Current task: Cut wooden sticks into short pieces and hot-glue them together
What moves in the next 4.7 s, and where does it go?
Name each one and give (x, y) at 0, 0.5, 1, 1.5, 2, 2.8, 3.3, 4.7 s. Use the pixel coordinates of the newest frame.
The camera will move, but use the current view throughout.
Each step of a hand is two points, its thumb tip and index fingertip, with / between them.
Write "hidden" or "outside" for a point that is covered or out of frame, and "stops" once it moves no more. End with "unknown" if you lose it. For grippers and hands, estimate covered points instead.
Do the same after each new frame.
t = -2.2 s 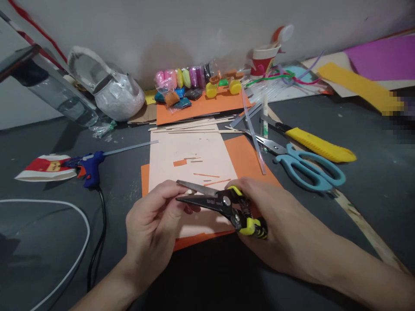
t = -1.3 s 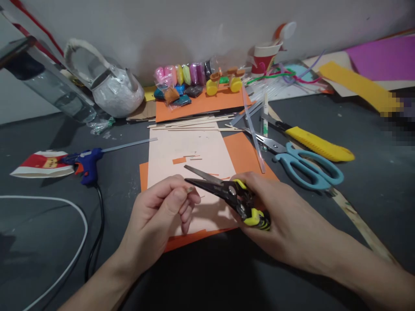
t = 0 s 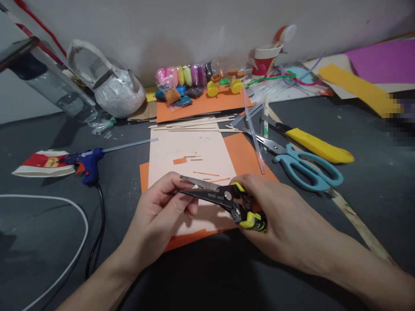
black and yellow snips: (233, 200) (234, 203) (237, 198) (235, 205) (237, 199) (238, 194) (242, 171) (251, 170)
short wooden stick piece: (194, 187) (196, 191) (195, 191) (196, 190) (193, 188) (193, 186) hidden (210, 210)
left hand: (190, 188)/(192, 194) (194, 191)/(195, 198) (194, 187)/(194, 197) (193, 189)/(194, 197) (190, 185)/(192, 191) (189, 182)/(191, 194) (198, 198)/(197, 204) (219, 204)/(225, 208)
right hand: (243, 214)/(236, 201) (240, 215)/(242, 211) (243, 210)/(242, 204) (244, 217)/(247, 214) (244, 215)/(244, 208) (244, 205)/(246, 201) (235, 185)/(258, 180) (210, 226)/(204, 201)

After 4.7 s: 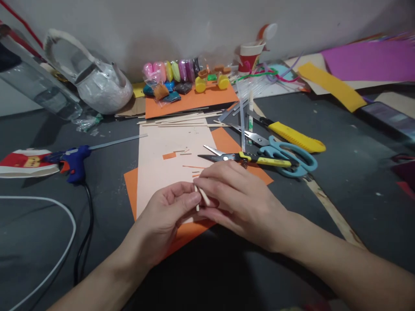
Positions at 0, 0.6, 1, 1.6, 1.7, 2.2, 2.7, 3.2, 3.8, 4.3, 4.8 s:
short wooden stick piece: (196, 199) (194, 201) (197, 202) (198, 195) (198, 196) (198, 204) (198, 206) (200, 207) (204, 206) stops
short wooden stick piece: (204, 196) (198, 199) (201, 202) (201, 195) (201, 196) (201, 204) (201, 206) (203, 207) (207, 206) stops
left hand: (205, 192)/(210, 195) (199, 186)/(208, 185) (206, 194)/(207, 191) (207, 199)/(209, 216) (207, 199)/(209, 214) (205, 197)/(203, 210) (207, 201)/(202, 216) (210, 205)/(201, 221) (207, 200)/(203, 222) (210, 205)/(201, 227) (207, 200)/(206, 219)
right hand: (196, 212)/(191, 190) (197, 204)/(185, 184) (197, 215)/(185, 187) (196, 210)/(191, 184) (196, 212)/(191, 187) (196, 214)/(189, 190) (199, 216)/(188, 192) (200, 222)/(191, 198) (202, 221)/(195, 194) (199, 219)/(193, 187) (201, 217)/(195, 191)

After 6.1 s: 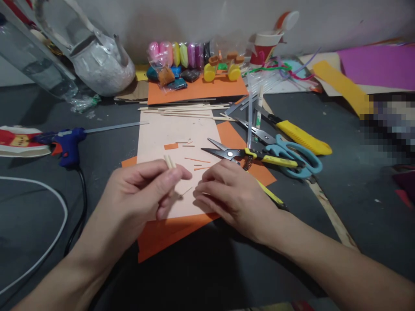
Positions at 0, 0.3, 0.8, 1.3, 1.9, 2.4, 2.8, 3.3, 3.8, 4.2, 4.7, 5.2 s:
short wooden stick piece: (169, 163) (173, 164) (177, 169) (189, 178) (197, 194) (199, 194) (202, 196) (201, 199) (203, 194) (204, 197) (204, 196) (205, 200)
short wooden stick piece: (172, 162) (176, 163) (181, 168) (193, 178) (200, 193) (202, 194) (205, 196) (204, 199) (206, 194) (207, 197) (207, 196) (208, 200)
short wooden stick piece: (187, 191) (189, 188) (193, 184) (199, 181) (203, 192) (205, 195) (209, 197) (208, 200) (209, 195) (211, 198) (211, 196) (212, 201)
left hand: (182, 168)/(189, 177) (186, 168)/(192, 177) (189, 174)/(191, 190) (200, 183)/(191, 209) (210, 194)/(195, 221) (211, 197)/(196, 225) (216, 199)/(204, 223) (215, 199)/(203, 225) (213, 198)/(215, 218) (216, 199)/(209, 227) (218, 200)/(211, 228) (220, 202)/(202, 233)
right hand: (198, 194)/(197, 195) (190, 190)/(194, 197) (202, 179)/(203, 186) (204, 183)/(208, 192) (203, 208)/(192, 182) (201, 210)/(192, 183) (202, 210)/(193, 185) (198, 211)/(191, 189) (200, 207)/(197, 174) (200, 214)/(193, 185) (200, 217)/(192, 177) (200, 222)/(194, 198)

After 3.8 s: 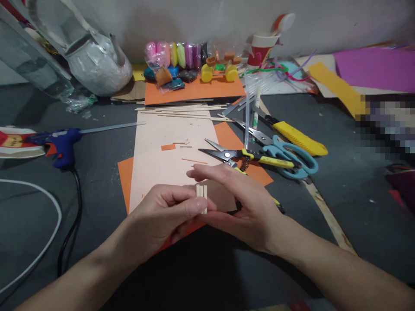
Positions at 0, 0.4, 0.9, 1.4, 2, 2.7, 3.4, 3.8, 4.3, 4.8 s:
short wooden stick piece: (198, 195) (199, 199) (199, 198) (200, 201) (204, 201) (201, 203) (193, 194) (196, 196) (203, 203) (194, 190)
short wooden stick piece: (202, 195) (203, 199) (203, 198) (204, 201) (208, 201) (205, 204) (197, 194) (200, 196) (207, 202) (203, 200)
short wooden stick piece: (205, 196) (207, 200) (206, 198) (207, 202) (211, 203) (209, 207) (201, 195) (203, 197) (209, 200) (207, 199)
left hand: (209, 200)/(211, 220) (211, 201)/(204, 229) (213, 202)/(207, 229) (215, 204)/(197, 235) (218, 203)/(211, 234) (215, 208)/(206, 241) (209, 199)/(204, 230) (208, 201)/(213, 226) (213, 210)/(208, 240) (186, 182)/(184, 196)
right hand: (195, 208)/(192, 175) (195, 215)/(188, 186) (195, 219)/(187, 179) (195, 224)/(189, 200) (195, 223)/(193, 191) (212, 208)/(193, 190) (208, 205)/(193, 187) (199, 225)/(188, 185) (206, 202)/(202, 206) (204, 190)/(203, 201)

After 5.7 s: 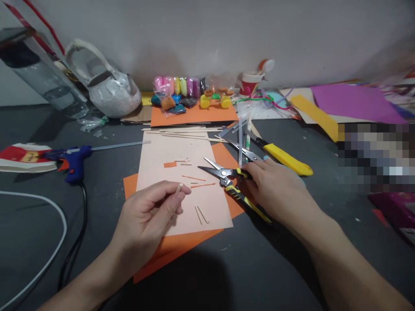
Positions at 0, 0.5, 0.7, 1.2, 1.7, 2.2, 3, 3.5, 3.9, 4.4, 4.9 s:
black and yellow snips: (233, 177) (218, 183) (201, 180) (196, 177) (206, 200) (206, 212) (214, 211) (217, 211) (216, 211) (218, 211) (220, 211)
short wooden stick piece: (180, 187) (196, 206) (195, 205) (197, 204) (174, 191) hidden hidden hidden hidden hidden hidden
left hand: (180, 192)/(188, 196) (203, 210)/(212, 224) (205, 209)/(214, 224) (199, 206)/(210, 219) (166, 189)/(179, 191) (162, 191)/(178, 191) (171, 195)/(183, 203) (172, 198)/(193, 201) (175, 199)/(183, 213) (178, 199)/(185, 220) (177, 201)/(187, 222)
right hand: (245, 177)/(243, 174) (217, 191)/(210, 188) (211, 199)/(201, 185) (192, 237)/(211, 166) (214, 231)/(199, 183) (227, 241)/(204, 192) (227, 226)/(208, 202) (231, 231)/(210, 211) (227, 228)/(214, 214) (230, 231)/(215, 216) (232, 227)/(220, 216)

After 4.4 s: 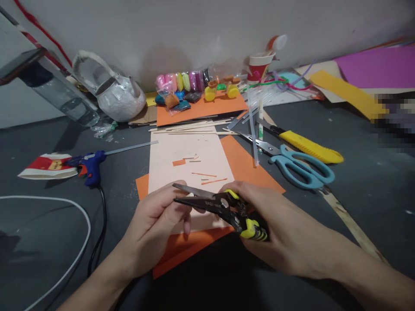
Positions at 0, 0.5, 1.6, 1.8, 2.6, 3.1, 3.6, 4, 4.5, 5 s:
black and yellow snips: (231, 209) (233, 208) (231, 210) (232, 210) (230, 209) (231, 205) (231, 207) (235, 197) (232, 208) (233, 204)
short wooden stick piece: hidden hidden (190, 197) (190, 197) (189, 194) (189, 192) (189, 190) (189, 188) (192, 195) hidden
left hand: (187, 198)/(196, 219) (186, 200)/(198, 221) (185, 197)/(189, 203) (187, 196)/(189, 206) (185, 193)/(184, 201) (183, 190)/(182, 194) (188, 190)/(184, 197) (187, 186)/(189, 193) (190, 191)/(191, 201) (184, 187)/(185, 190)
right hand: (246, 229)/(228, 213) (248, 224)/(234, 213) (241, 222)/(234, 214) (246, 222)/(236, 215) (240, 220)/(233, 215) (236, 220)/(229, 208) (243, 219)/(234, 211) (236, 214)/(230, 201) (246, 221)/(237, 212) (236, 218)/(232, 208)

